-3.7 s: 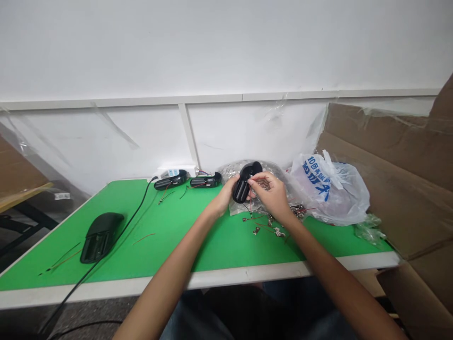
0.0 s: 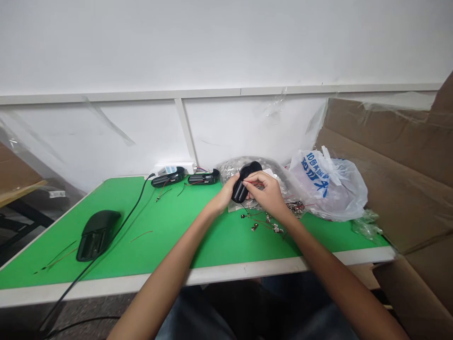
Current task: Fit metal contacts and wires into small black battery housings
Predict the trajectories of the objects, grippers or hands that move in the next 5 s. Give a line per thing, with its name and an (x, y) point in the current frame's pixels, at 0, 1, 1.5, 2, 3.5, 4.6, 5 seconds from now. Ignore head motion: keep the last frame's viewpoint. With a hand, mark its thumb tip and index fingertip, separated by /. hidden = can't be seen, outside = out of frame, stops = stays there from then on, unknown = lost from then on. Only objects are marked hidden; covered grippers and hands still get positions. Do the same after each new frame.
left hand: (243, 171)/(250, 187) (241, 173)/(250, 194) (242, 172)/(250, 193) (241, 173)/(250, 195) stops

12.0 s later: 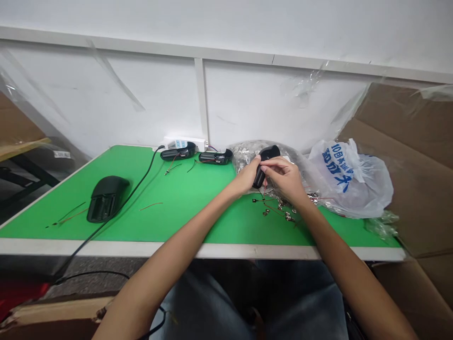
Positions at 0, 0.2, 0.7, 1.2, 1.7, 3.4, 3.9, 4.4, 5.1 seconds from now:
left hand: (260, 152)/(266, 180) (259, 152)/(266, 179) (257, 153)/(266, 176) (258, 151)/(264, 178) (257, 150)/(266, 176) (256, 150)/(266, 169) unknown

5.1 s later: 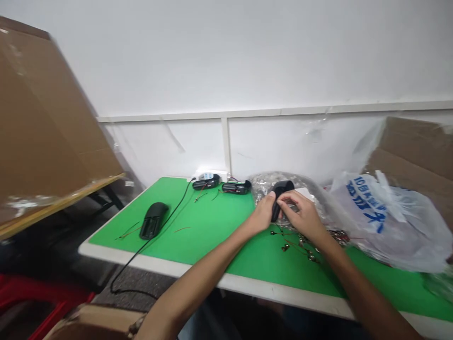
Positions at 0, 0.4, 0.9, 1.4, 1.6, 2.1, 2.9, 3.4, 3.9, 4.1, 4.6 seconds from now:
thin wire with metal contact: (278, 200) (279, 198) (281, 197) (280, 196) (282, 196) (281, 197) (282, 199) (281, 196) (285, 192) (286, 193) (284, 198)
left hand: (274, 190)/(279, 210) (273, 187)/(287, 191) (274, 186)/(283, 194) (275, 185)/(282, 193) (274, 186)/(284, 192) (275, 186)/(281, 191) (276, 190)/(292, 199) (275, 188)/(291, 194) (277, 190)/(289, 198) (278, 189)/(290, 198) (276, 186)/(286, 207)
right hand: (280, 201)/(278, 204) (281, 201)/(280, 198) (283, 197)/(281, 199) (283, 197)/(280, 198) (284, 197)/(281, 198) (284, 197)/(281, 198) (284, 199)/(282, 202) (284, 196)/(283, 200) (288, 193)/(284, 195) (288, 192)/(285, 193) (284, 197)/(285, 204)

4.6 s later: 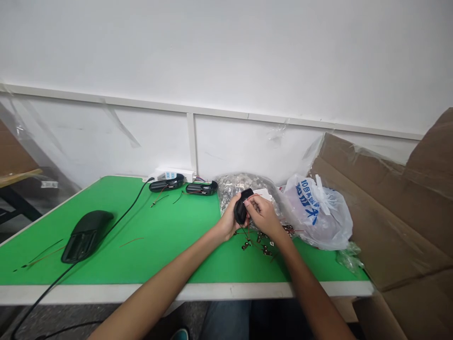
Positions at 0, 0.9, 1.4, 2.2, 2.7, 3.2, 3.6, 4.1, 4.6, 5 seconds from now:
thin wire with metal contact: (246, 202) (240, 205) (243, 205) (258, 203) (246, 214) (245, 216) (245, 217) (246, 217) (244, 217) (243, 216)
left hand: (240, 191)/(248, 211) (236, 196)/(239, 204) (237, 197)/(243, 204) (240, 197)/(246, 210) (237, 196)/(245, 207) unknown
right hand: (246, 201)/(247, 208) (242, 205)/(239, 207) (244, 206)/(241, 208) (258, 202)/(257, 204) (244, 202)/(242, 204) (244, 204)/(242, 206) (244, 204)/(242, 207) (244, 206)/(243, 208) (243, 208)/(240, 211) (243, 209)/(240, 212)

